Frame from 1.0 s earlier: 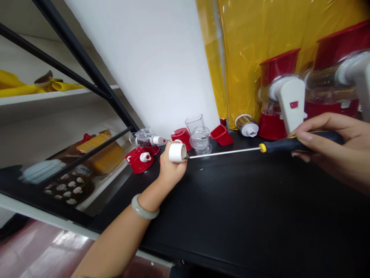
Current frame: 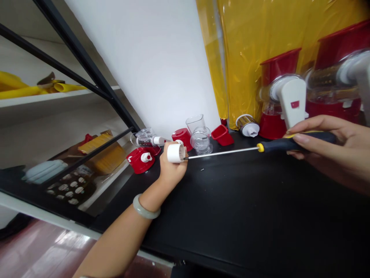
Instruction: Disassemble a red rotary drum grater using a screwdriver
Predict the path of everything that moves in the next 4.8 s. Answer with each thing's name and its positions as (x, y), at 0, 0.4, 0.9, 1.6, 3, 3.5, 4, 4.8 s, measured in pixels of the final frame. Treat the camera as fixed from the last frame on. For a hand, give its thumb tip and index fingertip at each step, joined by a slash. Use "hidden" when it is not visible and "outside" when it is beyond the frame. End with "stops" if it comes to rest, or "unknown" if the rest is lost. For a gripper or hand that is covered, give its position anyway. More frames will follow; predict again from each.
screwdriver with black and yellow handle: hidden (266, 146) (267, 147) (268, 151) (266, 146) (268, 148) (271, 147) (276, 145)
white crank handle with red knob: (176, 153) (176, 153) (176, 153) (176, 153) (175, 152) (176, 153) (178, 153) (187, 151)
left hand: (186, 153)/(179, 148) (185, 155)/(179, 149) (185, 155)/(179, 148) (184, 155)/(178, 147) (184, 154)/(177, 148) (184, 155)/(178, 149) (185, 156)/(181, 149) (188, 159)/(195, 147)

